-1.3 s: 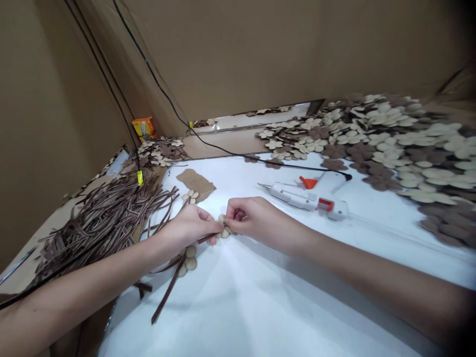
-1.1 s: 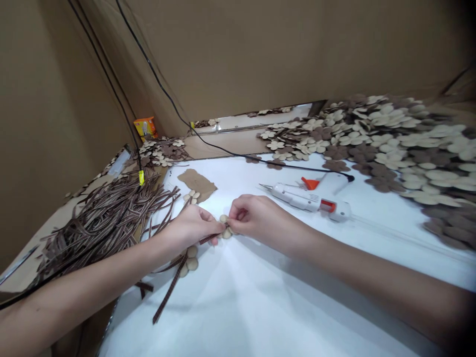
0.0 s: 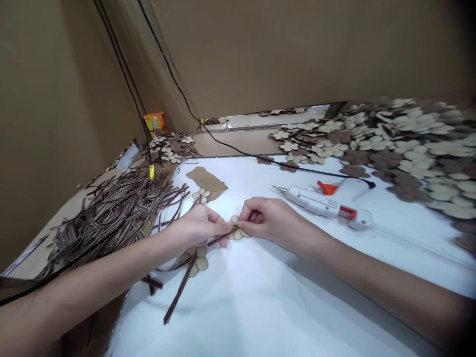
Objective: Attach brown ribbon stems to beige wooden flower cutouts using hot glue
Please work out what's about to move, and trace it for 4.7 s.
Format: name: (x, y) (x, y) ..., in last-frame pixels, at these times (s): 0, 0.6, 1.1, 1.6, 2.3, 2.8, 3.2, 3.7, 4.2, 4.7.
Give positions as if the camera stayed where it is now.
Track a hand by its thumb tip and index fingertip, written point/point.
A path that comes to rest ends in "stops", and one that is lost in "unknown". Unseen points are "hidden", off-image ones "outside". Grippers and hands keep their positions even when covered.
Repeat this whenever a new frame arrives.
beige flower cutout with brown ribbon stems: (237, 228) (237, 229) (238, 227) (238, 227) (237, 226) (232, 219) (234, 223) (237, 229) (263, 261) (263, 260)
beige flower cutout with brown ribbon stems: (197, 259) (197, 259) (197, 259) (197, 259) (197, 259) (197, 259) (197, 259) (193, 252) (168, 155) hidden
left hand: (238, 226)/(226, 239) (229, 234)/(225, 241) (230, 228)/(221, 240) (209, 220)/(213, 211) (202, 238)/(210, 234) outside (176, 241)/(169, 236) (186, 248)/(186, 236) (174, 157)/(172, 156) (175, 147)/(163, 131)
right hand: (239, 224)/(241, 226) (237, 224)/(240, 225) (237, 225)/(242, 218) (237, 226)/(247, 224) (234, 225)/(248, 222) (225, 212)/(226, 207) unknown

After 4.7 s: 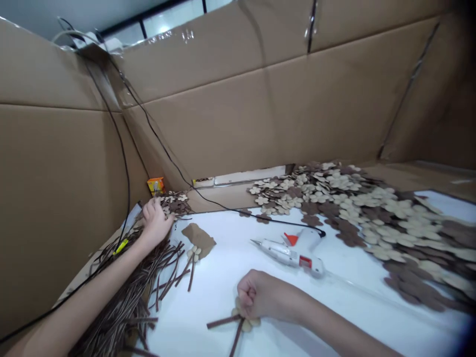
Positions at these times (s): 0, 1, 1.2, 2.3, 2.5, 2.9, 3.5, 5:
beige flower cutout with brown ribbon stems: (245, 316) (228, 288) (229, 286) (229, 289) (231, 292) (234, 291) stops
white hot glue gun with red trigger: (292, 256) (292, 256) (292, 256) (292, 256) (292, 256) (292, 256) (292, 256) (311, 339)
loose brown ribbon strip: hidden hidden (141, 260) (178, 299) (206, 319) stops
left hand: (172, 213)/(163, 200) (157, 244)/(151, 249) (151, 236)/(142, 244) (188, 271)/(177, 290) (214, 278)/(213, 281) (228, 288)/(223, 288) (223, 278)/(240, 280) (229, 297)/(230, 283)
right hand: (248, 315)/(251, 305) (241, 287)/(237, 287) (241, 287)/(238, 286) (234, 288)/(238, 284) (225, 288)/(238, 277) (233, 279)/(232, 269) (317, 245)/(280, 236) (321, 309)/(290, 303)

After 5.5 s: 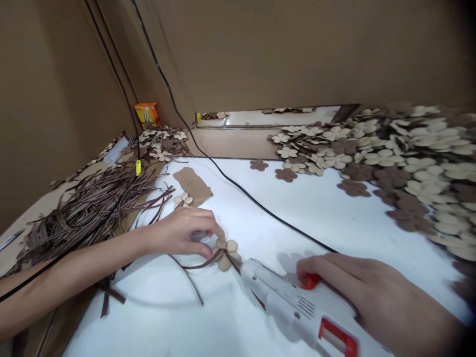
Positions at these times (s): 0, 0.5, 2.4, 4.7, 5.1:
beige flower cutout with brown ribbon stems: (226, 253) (227, 253) (223, 248) (165, 225) (168, 235)
white hot glue gun with red trigger: (305, 309) (306, 311) (332, 226) (320, 243) (320, 243)
left hand: (216, 257)/(220, 242) (217, 258)/(221, 242) (212, 248)/(217, 240) (157, 228)/(162, 211) (159, 244)/(158, 232)
right hand: (340, 285)/(303, 281) (336, 284)/(306, 284) (365, 235)/(335, 216) (328, 233)/(327, 165) outside/(227, 341)

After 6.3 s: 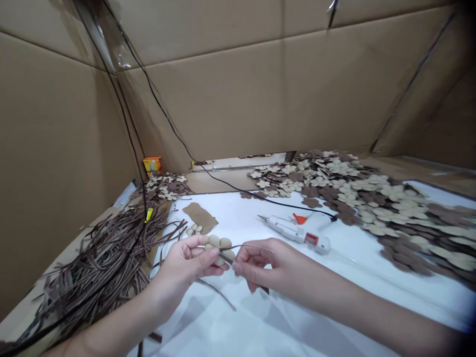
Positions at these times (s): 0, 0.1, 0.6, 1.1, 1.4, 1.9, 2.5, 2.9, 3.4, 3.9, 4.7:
beige flower cutout with brown ribbon stems: (220, 250) (218, 250) (220, 254) (218, 254) (219, 257) (219, 257) (223, 262) (220, 259) (221, 259) stops
left hand: (223, 248)/(224, 246) (223, 248)/(222, 245) (224, 250)/(224, 249) (223, 250)/(222, 250) (224, 254)/(223, 254) (224, 252)/(224, 255) (232, 260)/(228, 259) (225, 255)/(223, 258) (226, 257)/(222, 261) (230, 255)/(224, 262) (229, 261)/(231, 259)
right hand: (229, 267)/(241, 279) (232, 262)/(240, 273) (231, 254)/(236, 267) (234, 243)/(240, 258) (236, 237)/(245, 260) (235, 238)/(233, 237) (229, 247)/(236, 261) (233, 238)/(235, 249) (233, 256)/(228, 238) (238, 255)/(229, 241) (241, 254)/(230, 240)

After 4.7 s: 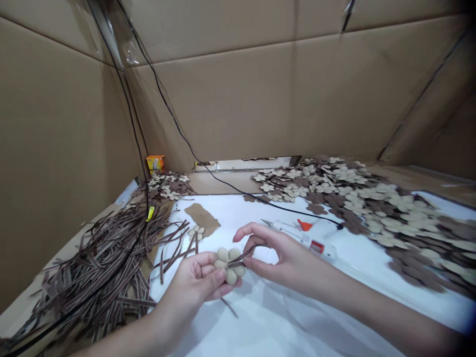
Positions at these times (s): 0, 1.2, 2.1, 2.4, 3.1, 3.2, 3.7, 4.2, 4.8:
beige flower cutout with brown ribbon stems: (229, 265) (232, 279) (234, 276) (234, 275) (233, 279) (233, 279) (239, 284) (235, 282) (231, 277)
left hand: (235, 267)/(236, 264) (239, 274)/(237, 284) (239, 276)/(235, 282) (237, 273)/(238, 278) (244, 279)/(238, 280) (243, 279)/(238, 280) (247, 284)/(242, 288) (249, 281)/(235, 289) (239, 273)/(235, 281)
right hand: (247, 259)/(236, 244) (248, 262)/(237, 252) (247, 256)/(238, 248) (258, 251)/(240, 239) (239, 271)/(235, 278) (239, 272)/(236, 280) (243, 249)/(248, 261) (299, 272)/(301, 287) (257, 300)/(258, 305)

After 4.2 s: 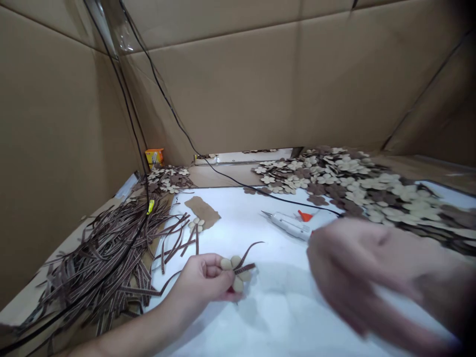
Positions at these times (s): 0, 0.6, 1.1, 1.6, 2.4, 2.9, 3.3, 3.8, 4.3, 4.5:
beige flower cutout with brown ribbon stems: (235, 272) (231, 267) (226, 258) (224, 255) (219, 250) (219, 251) (220, 251) (223, 252) (225, 256) (226, 258)
left hand: (249, 270)/(235, 278) (239, 262)/(234, 270) (233, 257)/(233, 265) (227, 252)/(231, 263) (223, 247)/(224, 257) (227, 247)/(224, 259) (226, 249)/(225, 259) (229, 251)/(228, 257) (229, 250)/(229, 263) (234, 253)/(230, 267)
right hand: (299, 260)/(301, 275) (256, 289)/(257, 293) (249, 283)/(249, 284) (252, 282)/(245, 285) (242, 278)/(224, 272) (248, 281)/(231, 281) (249, 281)/(232, 282) (239, 284)/(228, 281) (249, 251)/(246, 269) (253, 260)/(246, 277)

